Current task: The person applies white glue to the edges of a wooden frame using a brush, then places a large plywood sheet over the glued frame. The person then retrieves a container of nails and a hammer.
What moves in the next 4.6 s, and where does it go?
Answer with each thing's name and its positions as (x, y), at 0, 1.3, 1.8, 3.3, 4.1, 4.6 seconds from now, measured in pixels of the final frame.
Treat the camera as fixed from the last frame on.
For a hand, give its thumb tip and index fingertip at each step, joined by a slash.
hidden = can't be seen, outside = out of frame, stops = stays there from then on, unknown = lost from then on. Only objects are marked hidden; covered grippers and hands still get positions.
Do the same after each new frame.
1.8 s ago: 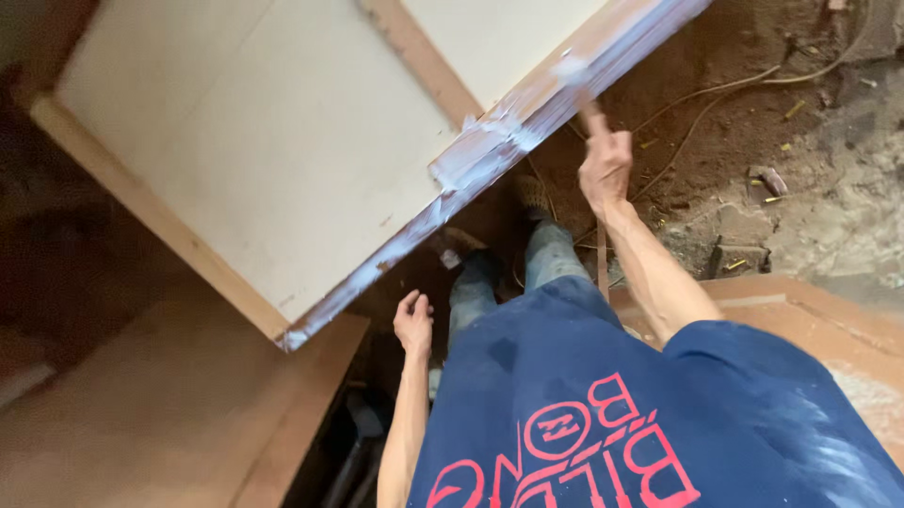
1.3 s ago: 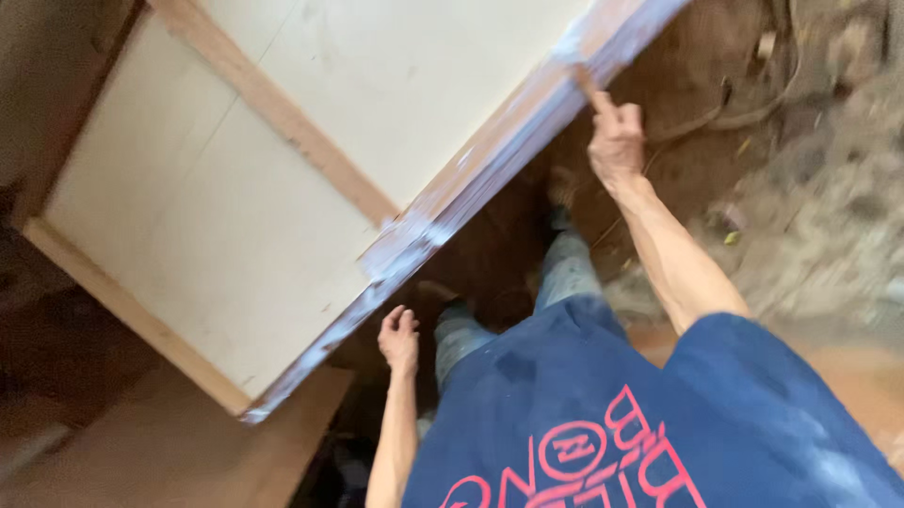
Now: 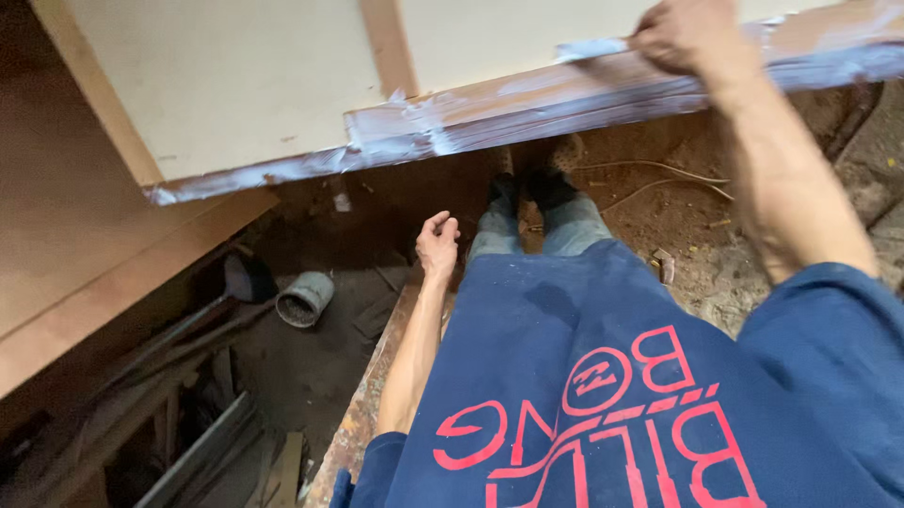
wooden-handled glue brush: (616, 47) (677, 77) outside outside outside outside
left hand: (453, 221)/(448, 214) (490, 167)/(492, 166) (696, 32)/(683, 28) outside outside outside
right hand: (636, 45)/(635, 43) (699, 124)/(693, 91) outside outside outside outside

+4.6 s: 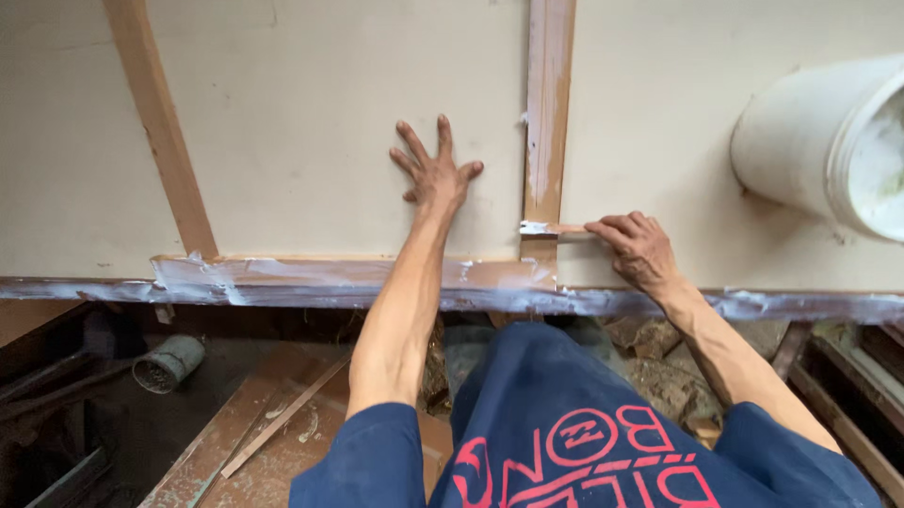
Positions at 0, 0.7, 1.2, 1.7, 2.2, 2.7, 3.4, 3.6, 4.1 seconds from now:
wooden-handled glue brush: (568, 229) (576, 185) (899, 116) (759, 155) (267, 82) (269, 127) (265, 47) (283, 160) (271, 192)
left hand: (482, 167)/(444, 119) (469, 199)/(462, 158) (531, 206)/(524, 208) (435, 188)/(430, 187) (339, 169)/(336, 179) (332, 166)/(328, 174) (337, 169)/(335, 179) (335, 173)/(331, 176) (350, 313)/(356, 314)
right hand: (620, 240)/(593, 221) (617, 213)/(599, 196) outside (699, 191)/(683, 165) (301, 82)/(292, 73) (308, 122)/(286, 120) (288, 41)/(279, 37) (319, 147)/(292, 142) (314, 207)/(296, 205)

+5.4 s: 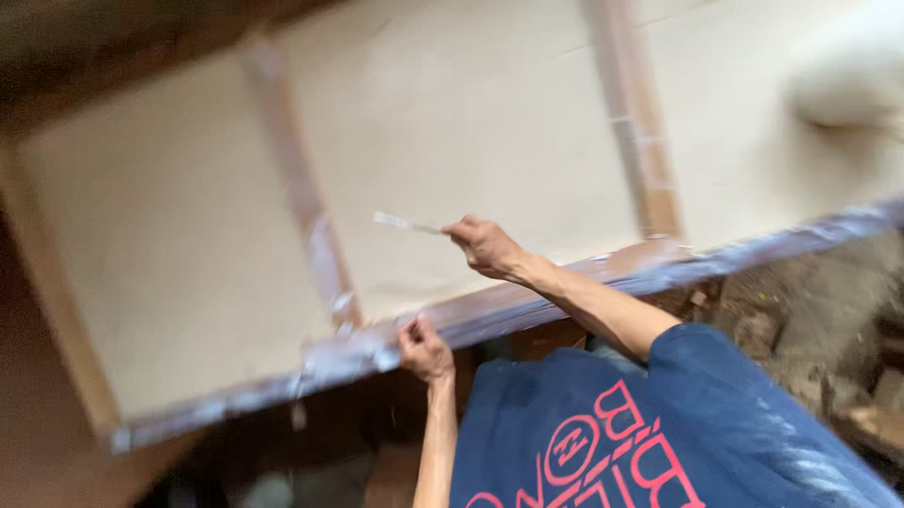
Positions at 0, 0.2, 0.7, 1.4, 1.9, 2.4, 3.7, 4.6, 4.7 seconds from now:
wooden-handled glue brush: (424, 229) (730, 48) outside (849, 10) outside (682, 102) (101, 372) (108, 312) (86, 286)
left hand: (419, 312)/(420, 317) (500, 236)/(504, 247) (752, 116)/(737, 134) (769, 27)/(704, 28) (759, 17)/(736, 9) (581, 157)/(587, 164) (246, 409)/(253, 406) (194, 371)/(200, 367) (196, 371)/(201, 368)
right hand: (461, 234)/(449, 229) (756, 85)/(739, 77) (837, 5)/(826, 7) (869, 39)/(874, 31) (879, 24)/(867, 28) (706, 132)/(685, 132) (120, 363)/(122, 360) (132, 304)/(113, 308) (124, 289)/(103, 292)

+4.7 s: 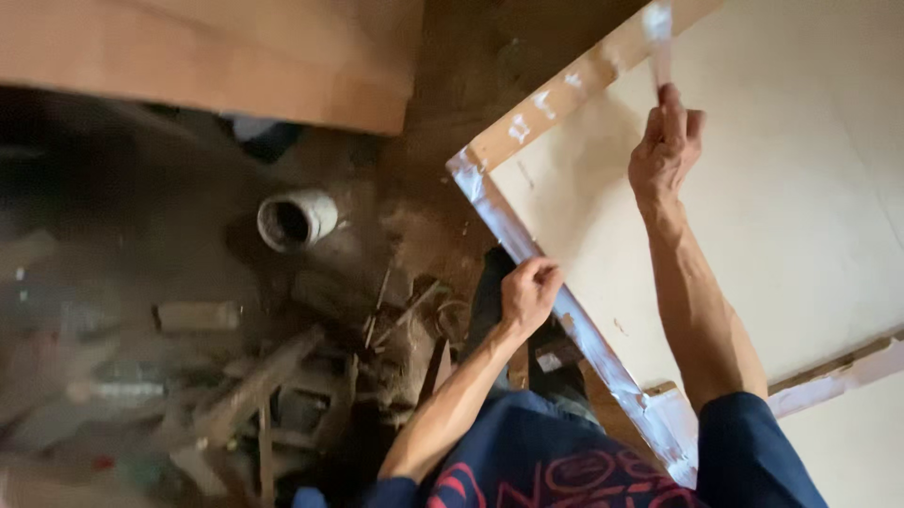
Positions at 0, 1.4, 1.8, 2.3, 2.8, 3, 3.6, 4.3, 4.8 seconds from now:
wooden-handled glue brush: (661, 61) (682, 62) outside outside outside outside outside (481, 165) (505, 127)
left hand: (558, 270)/(554, 264) (654, 192)/(641, 190) (635, 179)/(624, 176) (624, 183)/(610, 184) (631, 181)/(618, 182) (634, 173)/(618, 175) (639, 174)/(622, 179) (479, 266)/(476, 277) (496, 220)/(492, 229)
right hand: (650, 120)/(652, 94) (704, 97)/(705, 75) (786, 8)/outside outside outside outside outside (523, 197)/(512, 175) (543, 159)/(536, 137)

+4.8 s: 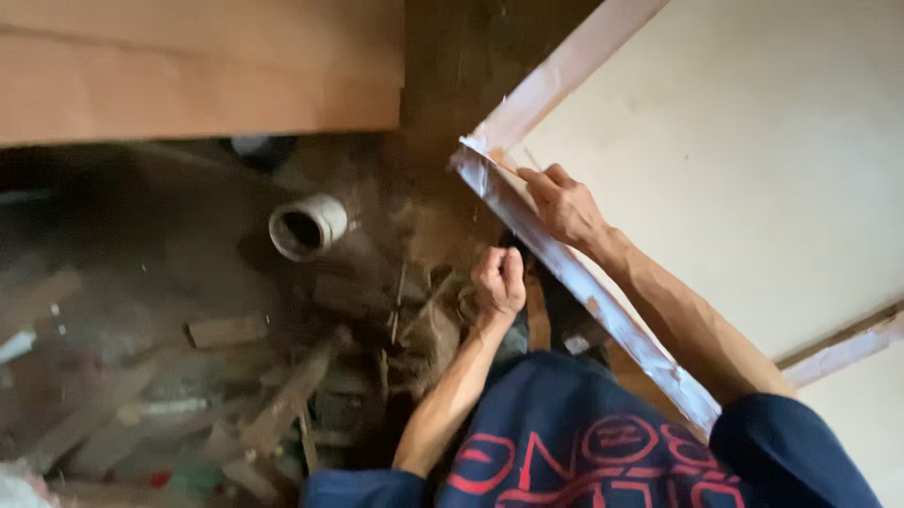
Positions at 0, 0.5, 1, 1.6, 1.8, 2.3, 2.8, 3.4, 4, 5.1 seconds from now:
wooden-handled glue brush: (501, 162) (583, 84) (602, 172) outside outside outside outside outside outside outside
left hand: (515, 253)/(513, 262) (534, 249)/(529, 256) (551, 261)/(537, 265) (760, 352)/(734, 348) outside/(871, 425) outside outside outside outside outside
right hand: (547, 183)/(535, 164) (611, 112)/(611, 100) (614, 211)/(613, 199) outside outside outside outside outside outside outside

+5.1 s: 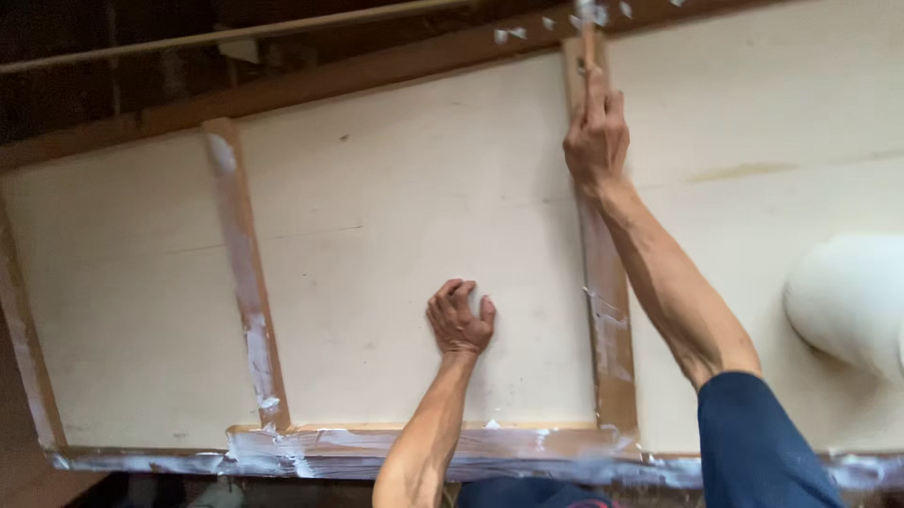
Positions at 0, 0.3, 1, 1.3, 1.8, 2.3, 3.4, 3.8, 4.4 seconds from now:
wooden-handled glue brush: (589, 48) (485, 75) (666, 153) outside outside outside outside outside (742, 18)
left hand: (484, 301)/(470, 286) (483, 299)/(468, 285) (484, 299)/(471, 284) (488, 270)/(477, 256) (735, 266)/(732, 256) (756, 258)/(752, 253) (735, 246)/(733, 240) (734, 243)/(732, 238) (769, 278)/(765, 258)
right hand: (579, 110)/(585, 62) (490, 116)/(486, 70) (661, 198)/(670, 170) outside outside outside outside (888, 1)/outside (723, 61)/(715, 77)

